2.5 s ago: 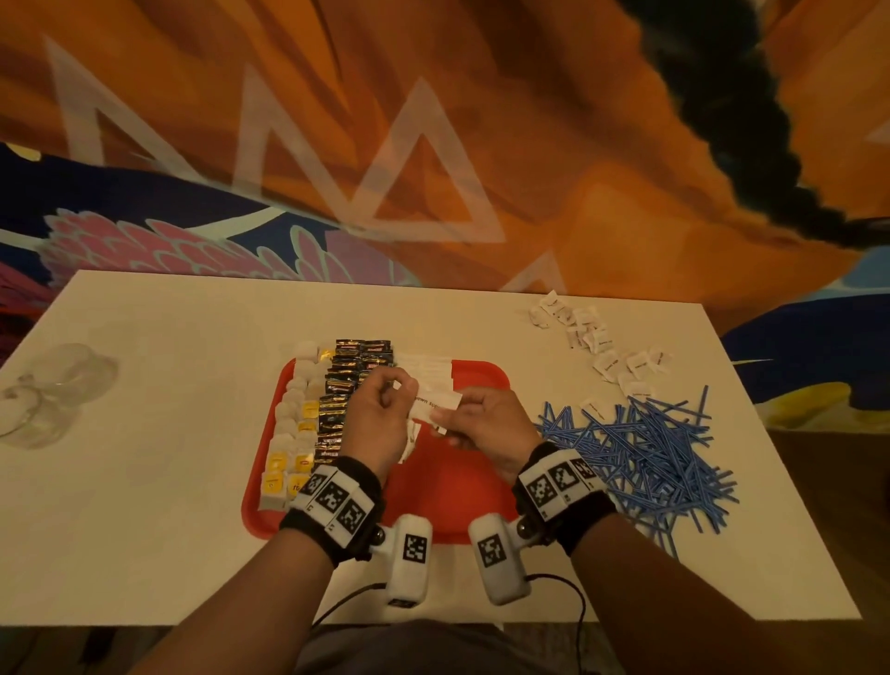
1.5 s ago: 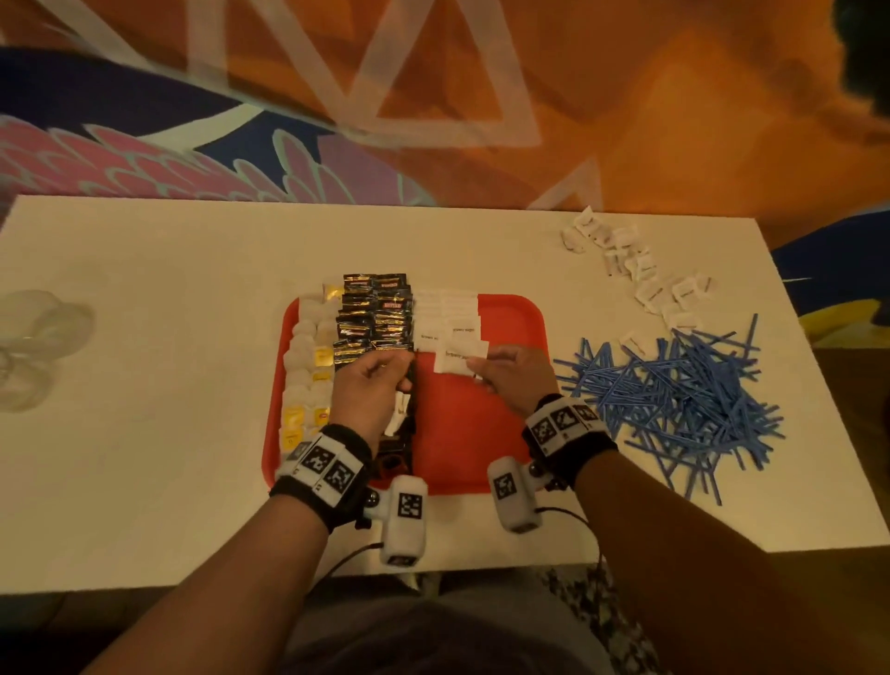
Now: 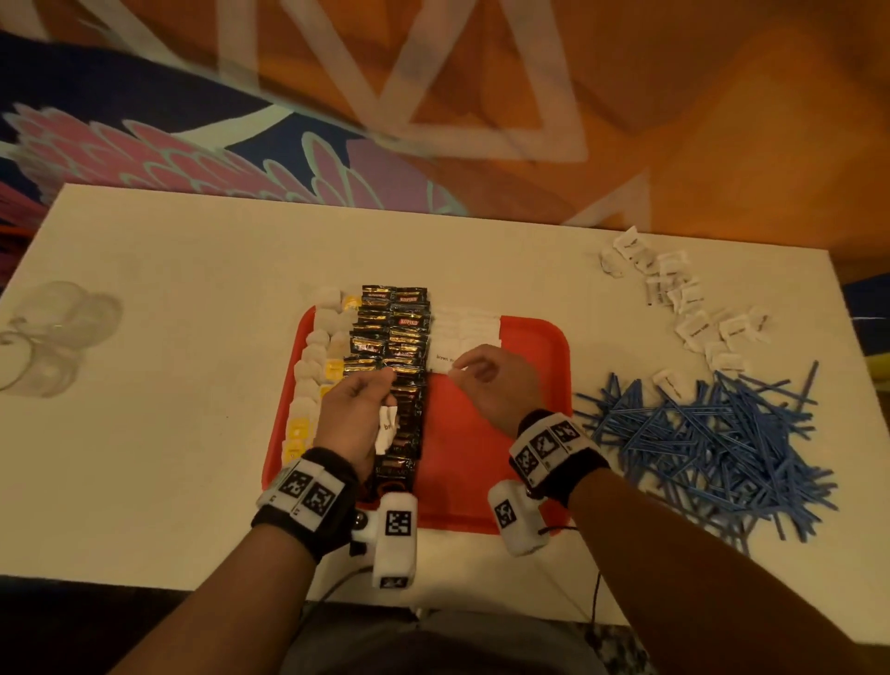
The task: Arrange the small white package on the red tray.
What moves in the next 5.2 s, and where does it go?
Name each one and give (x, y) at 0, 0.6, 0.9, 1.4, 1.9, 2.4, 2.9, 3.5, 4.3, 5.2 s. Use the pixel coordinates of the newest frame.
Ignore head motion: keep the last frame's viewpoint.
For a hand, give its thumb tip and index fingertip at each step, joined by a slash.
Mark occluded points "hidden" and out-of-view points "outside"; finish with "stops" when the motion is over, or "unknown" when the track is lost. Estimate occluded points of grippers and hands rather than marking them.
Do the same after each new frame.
small white sugar packet: hidden (444, 399) (461, 388) (476, 387) (466, 391) (459, 399) (458, 373) (448, 372) (446, 364) (446, 364)
bunch of white sugar packets: (387, 426) (435, 419) (431, 415) (426, 410) (421, 405) (417, 400) (348, 398) (329, 414) (378, 428) hidden
left hand: (390, 367)/(396, 385) (457, 351)/(457, 385) (458, 373)/(460, 384) (466, 366)/(459, 387) (455, 364)/(451, 380) (449, 393)/(456, 380) (374, 391)/(381, 370) (354, 406)/(361, 385) (353, 365)/(391, 378) (417, 405)/(420, 403)
right hand: (450, 371)/(456, 368) (453, 378)/(451, 385) (481, 363)/(478, 370) (475, 371)/(481, 392) (475, 391)/(489, 384) (466, 394)/(474, 391) (466, 374)/(475, 369) (453, 366)/(460, 366) (386, 400)/(395, 409) (447, 416)/(450, 411)

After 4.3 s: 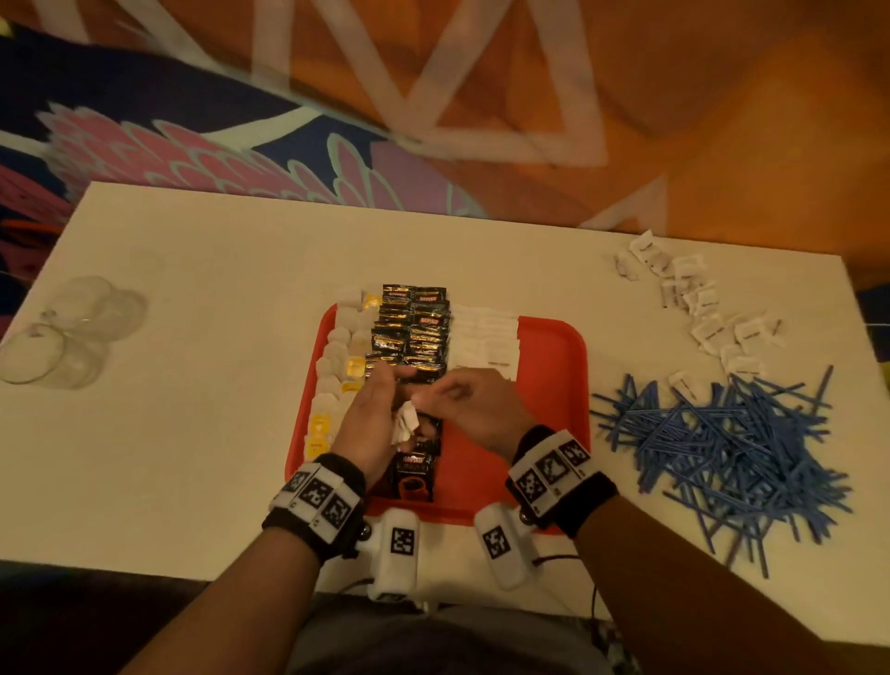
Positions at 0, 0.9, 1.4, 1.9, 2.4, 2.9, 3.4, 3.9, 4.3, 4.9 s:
small white sugar packet: hidden (459, 413) (457, 425) (498, 408) (506, 416) (492, 391) (497, 372) (496, 371) (499, 367) hidden
bunch of white sugar packets: (405, 423) hidden hidden hidden hidden hidden hidden hidden (384, 409) hidden
left hand: (382, 361)/(416, 374) (445, 400)/(448, 398) (452, 405)/(450, 403) (466, 391)/(477, 380) (502, 412)/(513, 392) (459, 395)/(472, 371) (396, 397)/(404, 373) (382, 388)/(392, 373) (370, 352)/(405, 364) (491, 360)/(503, 380)
right hand: (414, 395)/(422, 404) (476, 411)/(478, 406) (466, 422)/(456, 417) (517, 416)/(509, 380) (522, 415)/(517, 404) (499, 393)/(505, 387) (505, 366)/(514, 368) (489, 375)/(483, 362) (485, 375)/(486, 360) (487, 392)/(497, 390)

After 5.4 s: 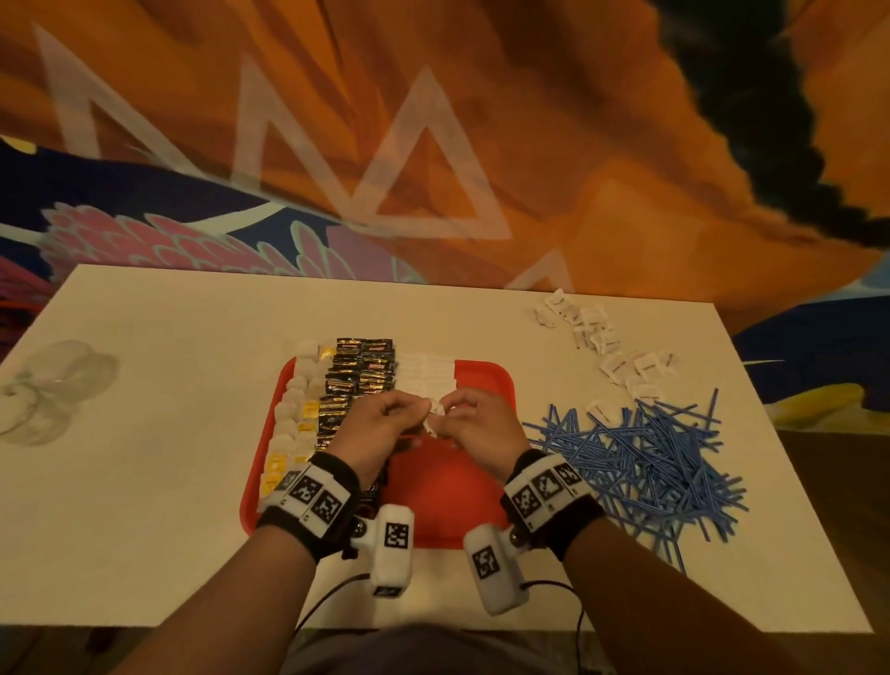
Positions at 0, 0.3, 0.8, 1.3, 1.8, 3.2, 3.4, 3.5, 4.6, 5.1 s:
small white sugar packet: (432, 416) (434, 419) (430, 408) (434, 408) (427, 409) (406, 407) (404, 410) (406, 408) hidden hidden
left hand: (426, 406)/(430, 411) (421, 403)/(423, 407) (409, 393)/(399, 394) (421, 403)/(430, 384) (419, 413)/(423, 383) (298, 433)/(305, 404) (293, 435)/(299, 408) (294, 433)/(299, 409) (619, 395)/(618, 375) (638, 394)/(622, 386)
right hand: (426, 422)/(434, 414) (441, 426)/(442, 413) (450, 407)/(458, 403) (441, 408)/(439, 400) (438, 411)/(435, 394) (412, 403)/(408, 404) (405, 414)/(398, 403) (404, 412)/(402, 399) (626, 452)/(617, 452) (653, 454)/(646, 449)

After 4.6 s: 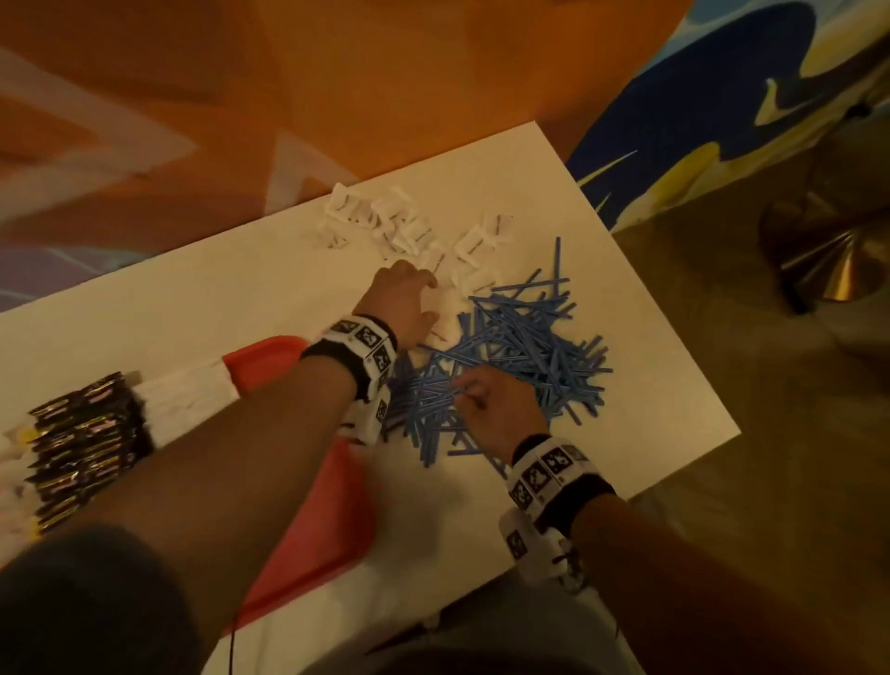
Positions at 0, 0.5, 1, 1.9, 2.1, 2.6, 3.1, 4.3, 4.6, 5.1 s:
handful of white sugar packets: (430, 262) hidden hidden (259, 437) (179, 491) (39, 595) outside (70, 612) (42, 637) (34, 643)
small white sugar packet: hidden hidden hidden hidden hidden (111, 456) (71, 526) (239, 458) (240, 434) (233, 441)
left hand: (435, 313)/(431, 283) (467, 291)/(450, 286) (419, 306)/(431, 288) (266, 407)/(259, 408) (200, 459)/(185, 465) (52, 543)/(40, 531) outside (77, 533)/(99, 546) (44, 560)/(77, 567) (36, 566)/(70, 575)
right hand: (459, 386)/(453, 386) (491, 372)/(484, 366) (483, 375)/(480, 369) (271, 432)/(259, 376) (194, 481)/(170, 398) (64, 517)/(74, 485) (17, 534)/(34, 543) (232, 465)/(248, 455) (228, 442)/(245, 432) (218, 447)/(213, 443)

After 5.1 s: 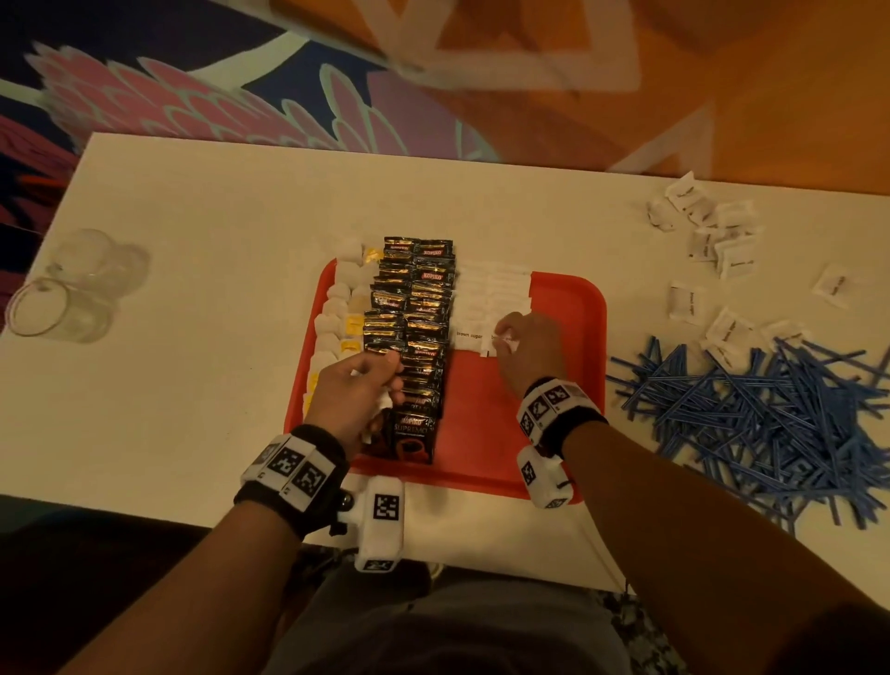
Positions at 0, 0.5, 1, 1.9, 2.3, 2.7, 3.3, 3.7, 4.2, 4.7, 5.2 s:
handful of white sugar packets: (384, 402) (390, 405) (476, 388) (551, 422) (565, 424) (551, 417) (530, 406) (454, 392) (363, 396) (337, 402) (343, 392)
small white sugar packet: hidden hidden hidden (589, 433) (634, 377) (632, 382) (599, 381) (504, 378) (475, 352) (469, 344) (467, 340)
left hand: (394, 350)/(401, 370) (382, 335)/(411, 362) (480, 306)/(512, 344) (575, 339)/(589, 392) (602, 362)/(599, 378) (599, 362)/(587, 358) (560, 371)/(563, 353) (486, 369)/(496, 342) (387, 368)/(398, 346) (360, 379)/(370, 360) (360, 361)/(371, 357)
right hand: (500, 341)/(498, 335) (498, 337)/(496, 324) (493, 392)/(487, 374) (576, 440)/(583, 417) (619, 369)/(614, 356) (624, 354)/(618, 358) (585, 365)/(586, 332) (510, 373)/(518, 368) (486, 354)/(495, 351) (480, 342)/(496, 347) (470, 342)/(470, 321)

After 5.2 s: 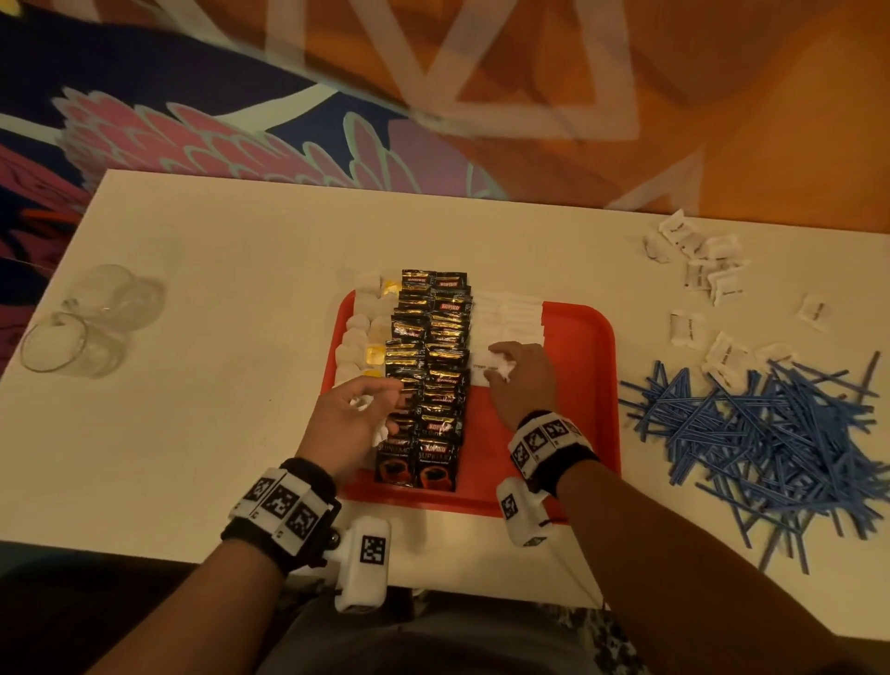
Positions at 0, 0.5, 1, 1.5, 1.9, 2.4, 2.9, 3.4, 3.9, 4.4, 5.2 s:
handful of white sugar packets: (375, 422) (484, 398) (566, 403) (562, 396) (545, 403) (520, 397) (480, 410) (443, 422) (410, 432) (396, 434) (521, 415)
small white sugar packet: hidden hidden (618, 364) (597, 360) (583, 386) (562, 376) (547, 382) (515, 388) (516, 376) (519, 375) hidden
left hand: (391, 390)/(401, 386) (471, 324)/(509, 359) (581, 353)/(593, 375) (574, 350)/(581, 350) (579, 357)/(575, 363) (538, 354)/(540, 349) (532, 343)/(535, 361) (477, 361)/(482, 375) (422, 385)/(430, 390) (406, 389)/(415, 395) (520, 336)/(550, 380)
right hand: (489, 370)/(488, 349) (509, 413)/(506, 396) (630, 354)/(644, 359) (608, 363)/(615, 353) (598, 358)/(595, 363) (579, 354)/(570, 364) (566, 364)/(561, 383) (534, 394)/(537, 392) (525, 380)/(533, 379) (513, 379)/(506, 370) (539, 423)/(532, 406)

